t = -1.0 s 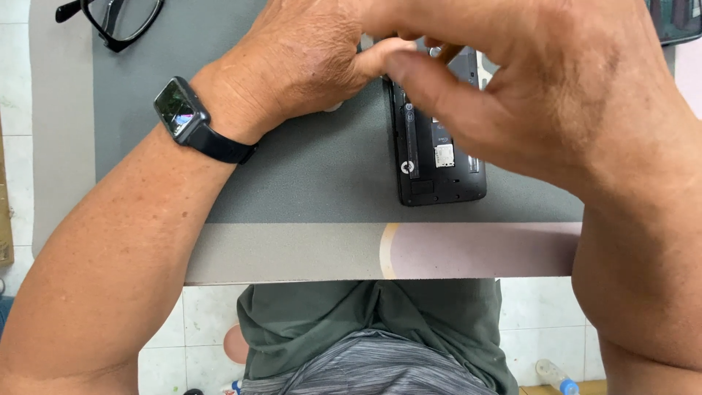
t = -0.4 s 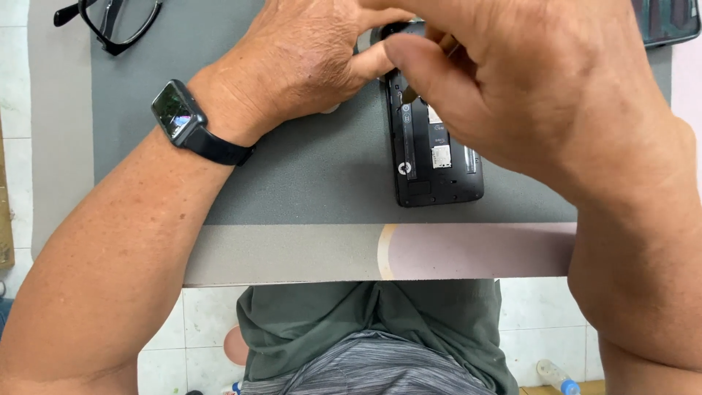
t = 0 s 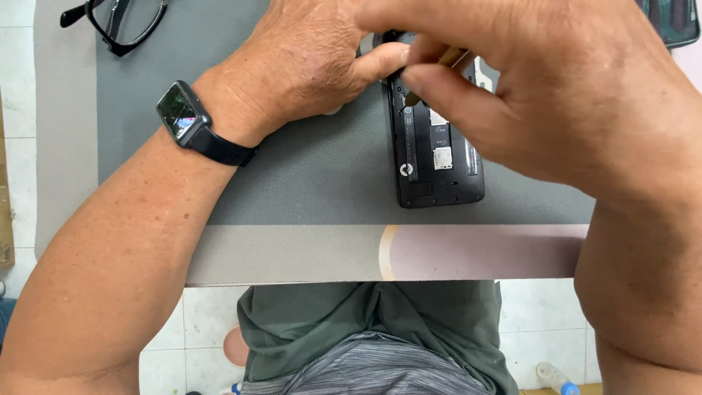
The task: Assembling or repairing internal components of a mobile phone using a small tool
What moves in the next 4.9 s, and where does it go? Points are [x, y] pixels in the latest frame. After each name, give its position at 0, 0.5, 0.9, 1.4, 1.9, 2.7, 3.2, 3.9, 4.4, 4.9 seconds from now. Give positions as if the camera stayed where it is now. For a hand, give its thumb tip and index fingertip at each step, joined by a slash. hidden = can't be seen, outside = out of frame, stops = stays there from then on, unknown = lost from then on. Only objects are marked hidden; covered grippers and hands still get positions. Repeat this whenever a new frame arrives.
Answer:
left hand: [402, 52]/[418, 23] [404, 52]/[409, 23] [398, 51]/[410, 29] [405, 53]/[425, 17] [406, 52]/[435, 19] [409, 52]/[418, 23] [412, 52]/[416, 33] [390, 50]/[370, 51] [416, 47]/[401, 42] [402, 55]/[424, 15]
right hand: [440, 56]/[380, 27] [425, 51]/[418, 46] [397, 48]/[419, 33] [434, 33]/[489, 54] [439, 32]/[452, 52] [415, 43]/[433, 49] unknown

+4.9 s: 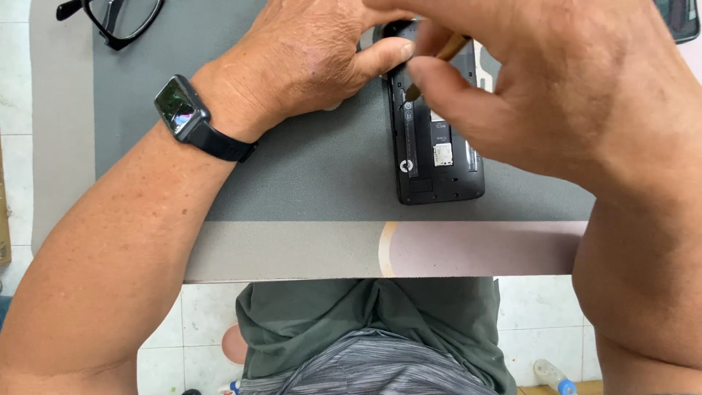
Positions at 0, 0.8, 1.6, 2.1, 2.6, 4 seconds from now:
left hand: [403, 50]/[425, 10] [412, 47]/[433, 14] [412, 49]/[430, 20] [407, 45]/[412, 27] [415, 46]/[433, 12] [407, 43]/[415, 24]
right hand: [433, 49]/[445, 53] [451, 41]/[393, 15] [453, 41]/[405, 26] [459, 40]/[419, 34] [436, 33]/[397, 29] [426, 34]/[383, 29]

